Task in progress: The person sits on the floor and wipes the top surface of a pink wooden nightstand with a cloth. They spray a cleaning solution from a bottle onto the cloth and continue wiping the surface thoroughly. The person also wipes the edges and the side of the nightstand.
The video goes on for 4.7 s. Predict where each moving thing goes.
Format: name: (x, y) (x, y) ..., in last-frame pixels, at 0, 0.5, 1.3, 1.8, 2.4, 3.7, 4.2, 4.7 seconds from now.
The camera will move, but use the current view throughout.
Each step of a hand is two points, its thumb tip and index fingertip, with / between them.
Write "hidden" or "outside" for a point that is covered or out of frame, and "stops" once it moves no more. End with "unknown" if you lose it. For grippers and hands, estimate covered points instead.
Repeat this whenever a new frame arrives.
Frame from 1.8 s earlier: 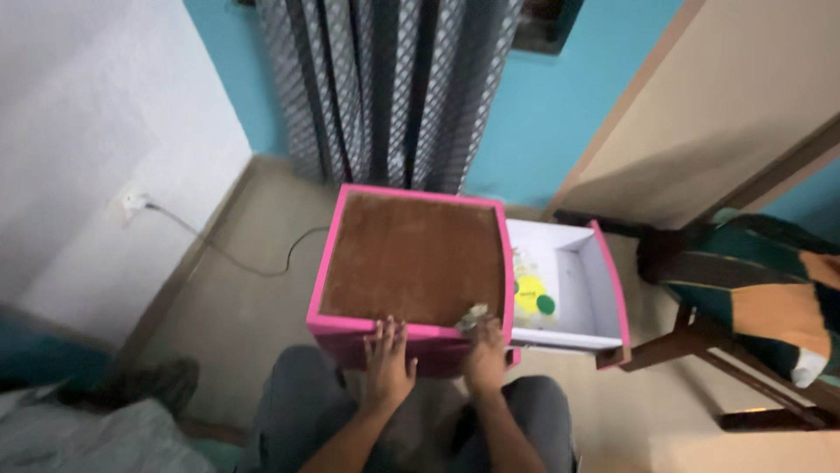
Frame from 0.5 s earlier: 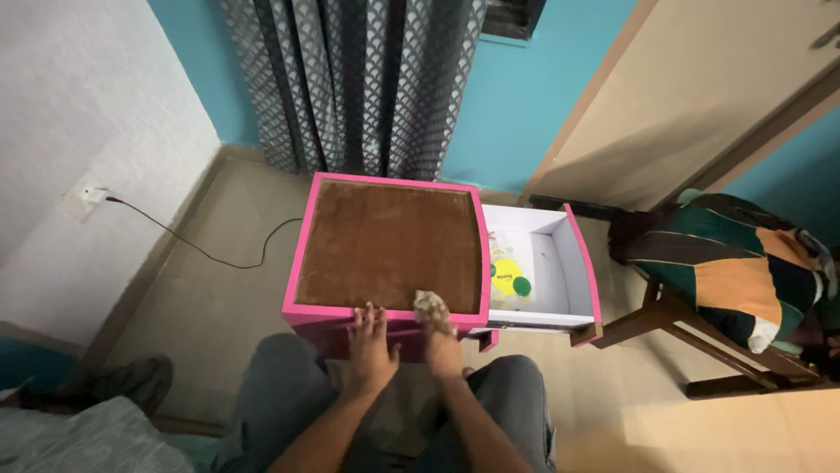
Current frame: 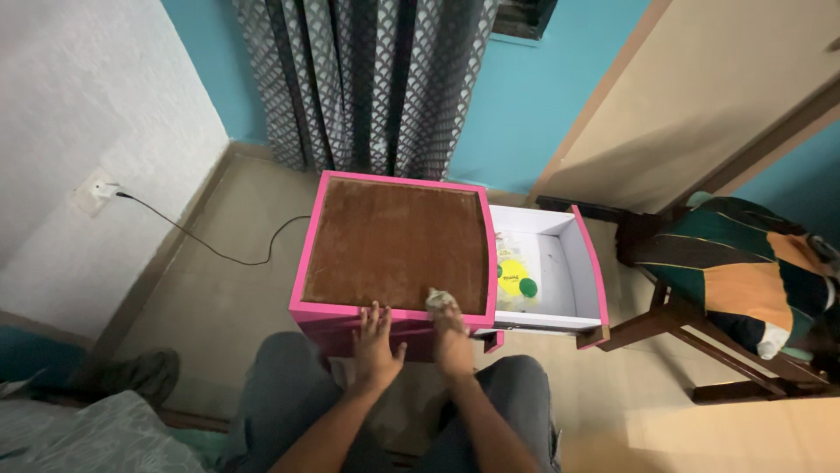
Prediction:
crumpled grey cloth: (440, 302) (447, 303) (453, 305) (471, 303) (480, 319) (490, 317) (494, 331) (470, 319)
pink nightstand with brown top: (396, 247) (396, 247) (401, 248) (379, 242) (379, 235) stops
white drawer with pink front: (547, 269) (547, 269) (547, 269) (547, 269) (547, 269) (508, 292) (495, 287) (486, 271)
left hand: (404, 345)/(387, 305) (400, 333)/(373, 303) (363, 293)/(319, 315) (318, 277)/(282, 276) (392, 288)/(367, 270) (447, 359)/(443, 319) (454, 358)/(444, 318) (453, 355)/(445, 312)
right hand: (441, 326)/(440, 309) (450, 327)/(449, 312) (462, 331)/(452, 310) (483, 338)/(475, 314) (485, 343)/(479, 320) (495, 327)/(501, 312) (498, 349)/(497, 332) (484, 333)/(484, 317)

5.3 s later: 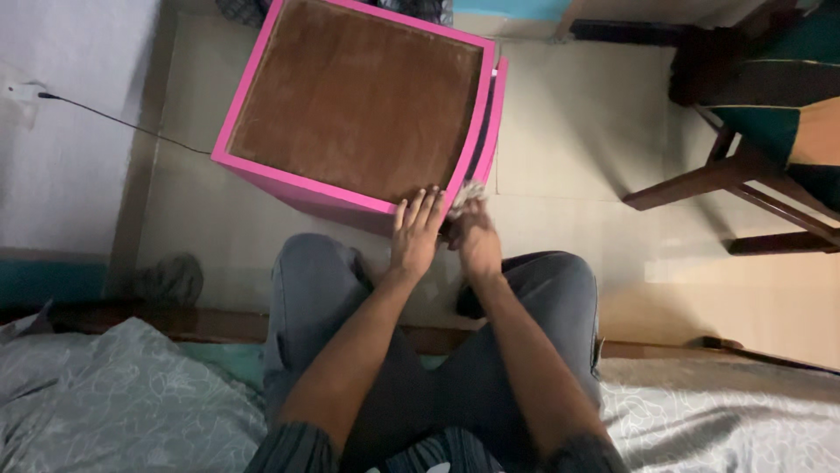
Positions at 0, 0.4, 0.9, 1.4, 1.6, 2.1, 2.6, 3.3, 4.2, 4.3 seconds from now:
crumpled grey cloth: (469, 197) (468, 208) (463, 208) (462, 207) (459, 202) (474, 199) (457, 207) (453, 194) (497, 215) (506, 217)
left hand: (434, 220)/(441, 191) (452, 240)/(441, 191) (441, 220)/(440, 186) (438, 218)/(440, 187) (436, 219)/(438, 187) (457, 229)/(476, 203) (438, 221)/(445, 197) (446, 206)/(439, 182) (486, 229)/(483, 202) (495, 231)/(490, 204)
right hand: (460, 232)/(463, 204) (466, 237)/(460, 220) (465, 230)/(465, 214) (463, 220)/(469, 208) (453, 217)/(449, 218) (471, 215)/(472, 199) (563, 287)/(582, 269) outside outside outside

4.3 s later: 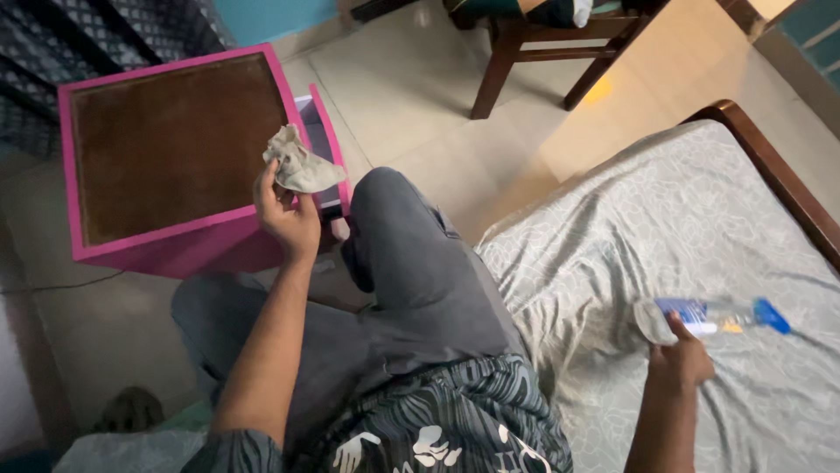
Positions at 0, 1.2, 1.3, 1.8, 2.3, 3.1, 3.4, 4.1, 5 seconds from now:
crumpled grey cloth: (301, 163) (258, 188) (264, 193) (277, 204) (209, 225) (192, 196) (175, 189) (169, 212) (261, 170)
pink nightstand with brown top: (180, 150) (180, 150) (180, 150) (194, 177) (142, 199) (168, 234) stops
clear spray bottle with blue nozzle: (709, 319) (299, 145) (290, 148) (304, 180) (238, 200) (221, 121) (177, 93) (182, 10) (137, 19)
left hand: (302, 180)/(276, 160) (267, 210)/(238, 190) (273, 211)/(246, 192) (274, 217)/(261, 198) (202, 234)/(188, 218) (184, 205)/(172, 197) (174, 205)/(150, 196) (219, 214)/(150, 236) (277, 179)/(252, 186)
right hand: (673, 313)/(687, 310) (333, 205)/(336, 179) (327, 212)/(329, 185) (343, 230)/(331, 198) (280, 247)/(269, 217) (271, 191)/(257, 179) (251, 191)/(239, 169) (310, 135)/(290, 121) (281, 103)/(264, 98)

